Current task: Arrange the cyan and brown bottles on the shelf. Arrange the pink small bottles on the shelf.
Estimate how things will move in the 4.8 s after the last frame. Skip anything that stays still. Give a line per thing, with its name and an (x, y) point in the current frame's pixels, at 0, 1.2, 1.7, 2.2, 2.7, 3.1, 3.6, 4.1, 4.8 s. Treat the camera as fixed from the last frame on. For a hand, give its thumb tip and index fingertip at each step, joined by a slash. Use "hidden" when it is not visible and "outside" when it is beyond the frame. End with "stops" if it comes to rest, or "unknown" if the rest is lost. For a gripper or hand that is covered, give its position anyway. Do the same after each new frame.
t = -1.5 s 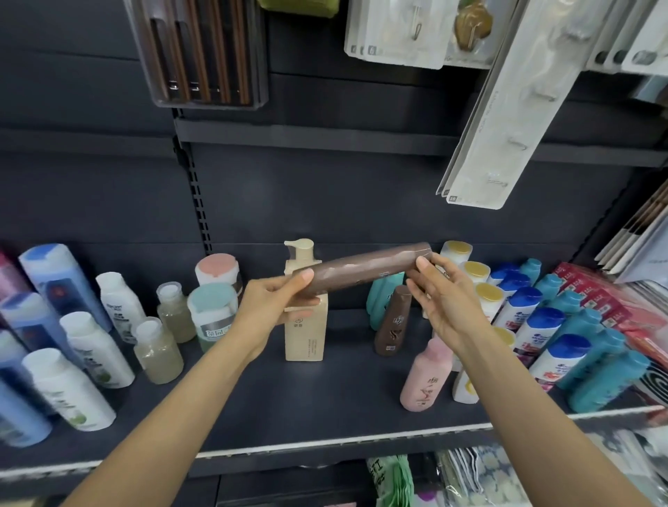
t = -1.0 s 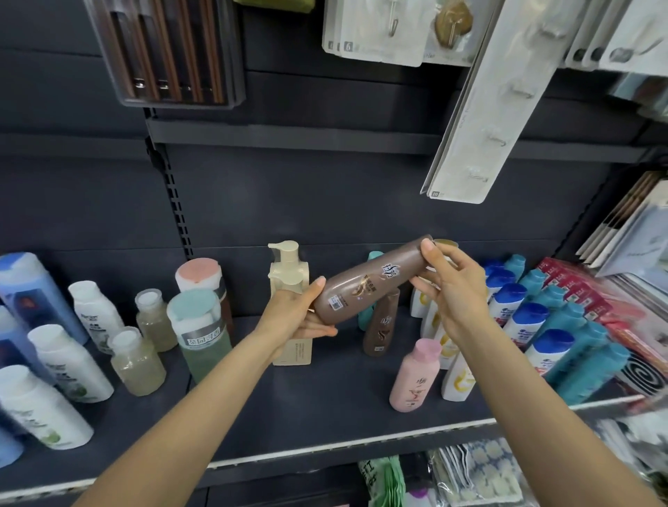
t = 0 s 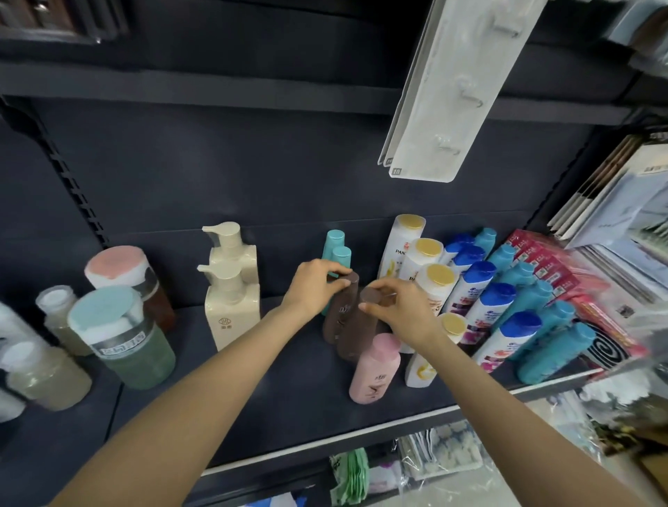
small pink bottle: (375, 370) (375, 370) (385, 363) (399, 305) (374, 291) (362, 283) (354, 276) (370, 291) (372, 361)
left hand: (347, 282)/(350, 270) (365, 306)/(349, 268) (367, 304)/(351, 269) (350, 285)/(344, 303) (331, 300)/(328, 269) (334, 322)/(364, 263) (292, 277)/(289, 246) (315, 304)/(315, 316) (347, 321)/(363, 300)
right hand: (360, 303)/(364, 288) (373, 353)/(378, 332) (398, 337)/(399, 323) (480, 281)/(464, 272) (449, 289)/(435, 277) (426, 297)/(411, 272) (432, 286)/(418, 262) (424, 276)/(425, 259) (370, 339)/(385, 325)

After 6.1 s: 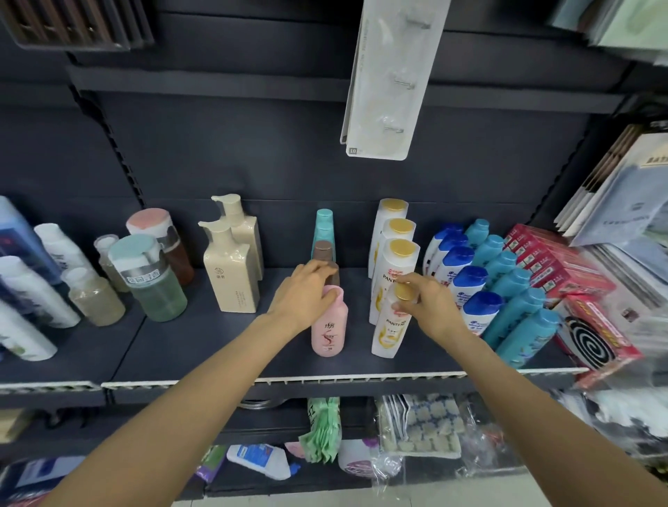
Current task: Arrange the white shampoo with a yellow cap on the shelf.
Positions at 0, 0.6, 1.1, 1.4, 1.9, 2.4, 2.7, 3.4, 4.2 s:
small white shampoo bottle with yellow cap: (394, 321) (407, 281) (376, 249) (386, 250) (444, 249) (430, 260) (421, 262) (411, 297) (402, 313)
left hand: (336, 284)/(335, 261) (377, 271)/(367, 294) (359, 258)/(349, 221) (354, 274)/(369, 228) (404, 267)/(389, 235) (378, 260)/(376, 260) (370, 273)/(376, 279) (346, 297)/(340, 273) (346, 287)/(340, 280)
right hand: (395, 304)/(397, 278) (455, 244)/(448, 242) (437, 249)/(429, 240) (436, 257)/(424, 240) (495, 245)/(474, 235) (476, 234)/(469, 245) (466, 234)/(458, 234) (410, 281)/(408, 263) (405, 287)/(402, 265)

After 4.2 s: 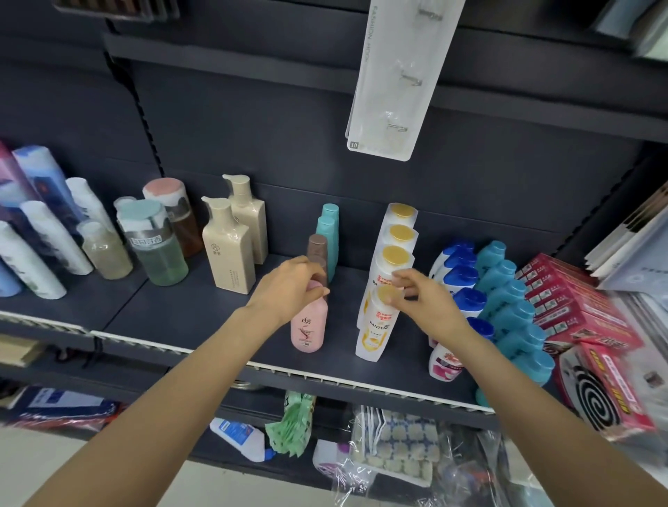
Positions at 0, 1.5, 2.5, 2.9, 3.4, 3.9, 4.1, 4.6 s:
large white shampoo bottle with yellow cap: (383, 282) (405, 214) (390, 193) (397, 200) (386, 210) (396, 206) (392, 210) (404, 228)
left hand: (326, 285)/(322, 277) (394, 242)/(383, 205) (355, 200)/(334, 144) (367, 228)/(380, 161) (325, 205)/(327, 214) (345, 215)/(343, 217) (342, 220)/(346, 231) (331, 246)/(331, 226)
right hand: (388, 297)/(391, 274) (460, 179)/(471, 148) (458, 220)/(445, 206) (449, 230)/(447, 206) (456, 206)/(450, 195) (470, 175)/(464, 184) (463, 168)/(461, 179) (425, 187)/(441, 174)

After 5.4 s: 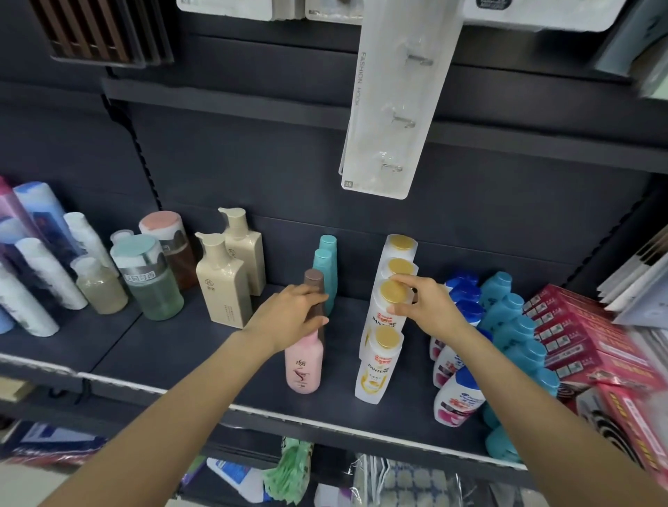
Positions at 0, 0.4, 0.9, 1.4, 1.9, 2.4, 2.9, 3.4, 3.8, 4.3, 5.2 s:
large white shampoo bottle with yellow cap: (392, 280) (392, 280) (392, 280) (387, 274) (394, 252) (444, 247) (410, 252) (396, 255) (395, 248) (380, 242) (367, 240)
left hand: (327, 315)/(329, 288) (326, 299)/(329, 280) (319, 285)/(319, 269) (319, 286)/(322, 269) (342, 269)/(344, 248) (383, 282)/(385, 237) (345, 259)/(337, 190) (333, 255)/(317, 222) (356, 285)/(359, 201) (332, 234)/(308, 182) (297, 245)/(303, 240)
right hand: (387, 306)/(389, 277) (388, 304)/(394, 273) (392, 268)/(399, 252) (384, 267)/(394, 252) (420, 227)/(426, 208) (508, 227)/(507, 211) (484, 246)/(472, 244) (474, 257)/(457, 246) (455, 264)/(447, 235) (449, 263)/(442, 256) (450, 225)/(439, 226)

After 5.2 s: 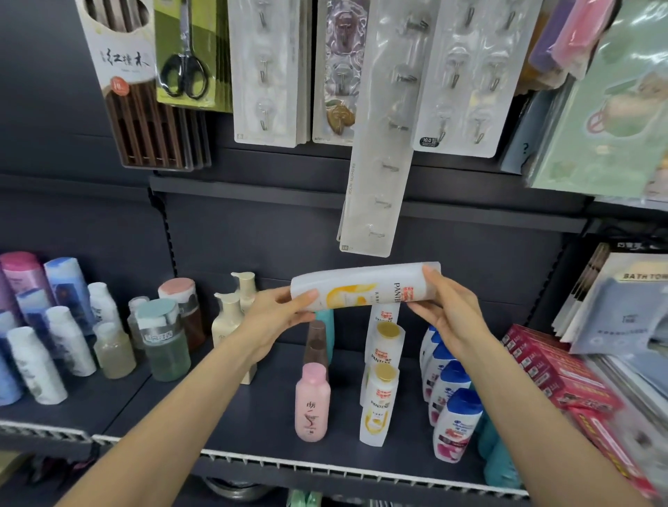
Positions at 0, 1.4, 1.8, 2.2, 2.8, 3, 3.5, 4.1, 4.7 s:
large white shampoo bottle with yellow cap: (365, 285) (383, 318) (382, 323) stops
large white shampoo bottle with yellow cap: (384, 315) (384, 315) (384, 315) (384, 315) (378, 312) (377, 313) (367, 310) (418, 281) (426, 295)
left hand: (315, 292)/(316, 289) (325, 316)/(325, 318) (323, 321)/(318, 319) (322, 321)/(321, 319) (322, 321)/(321, 321) (322, 321)/(322, 321) (325, 319)/(319, 314) (400, 297)/(394, 260) (404, 299)/(413, 264)
right hand: (423, 271)/(416, 274) (378, 309)/(390, 293) (379, 318)/(387, 306) (384, 313)/(389, 303) (375, 297)/(386, 296) (376, 299)/(386, 297) (378, 279)/(381, 268) (462, 256)/(466, 252) (483, 286)/(479, 287)

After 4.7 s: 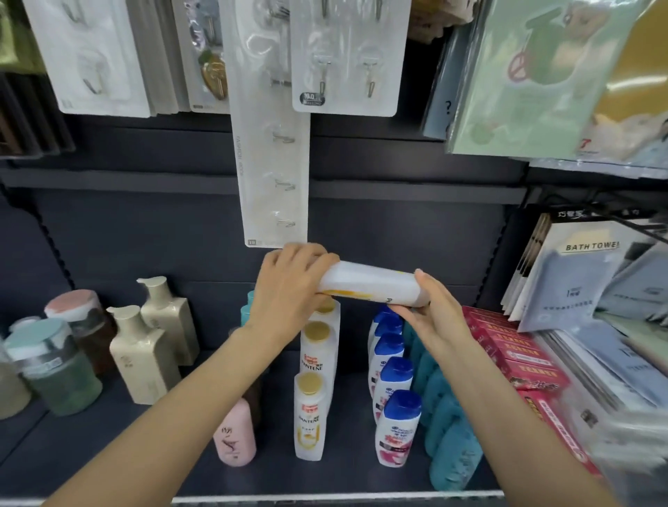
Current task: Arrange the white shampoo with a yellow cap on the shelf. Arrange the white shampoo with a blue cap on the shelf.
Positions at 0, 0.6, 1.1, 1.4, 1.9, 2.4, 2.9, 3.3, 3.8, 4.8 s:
large white shampoo bottle with yellow cap: (367, 284) (338, 275) (319, 274) (320, 279) (338, 263) (337, 270) (322, 288) (316, 293) (311, 294) (319, 293)
left hand: (324, 298)/(329, 255) (299, 285)/(293, 239) (266, 274)/(260, 238) (253, 272)/(261, 277) (290, 287)/(289, 293) (315, 301)/(310, 304) (312, 310)/(312, 311) (312, 309)/(311, 311) (312, 307)/(311, 310) (332, 297)/(325, 280)
right hand: (413, 274)/(410, 276) (390, 294)/(382, 279) (384, 286)/(373, 281) (383, 280)/(382, 257) (375, 249)/(391, 238) (338, 252)/(359, 238) (318, 288)/(334, 283) (312, 294)/(326, 292) (319, 286)/(329, 285) (381, 311)/(384, 299)

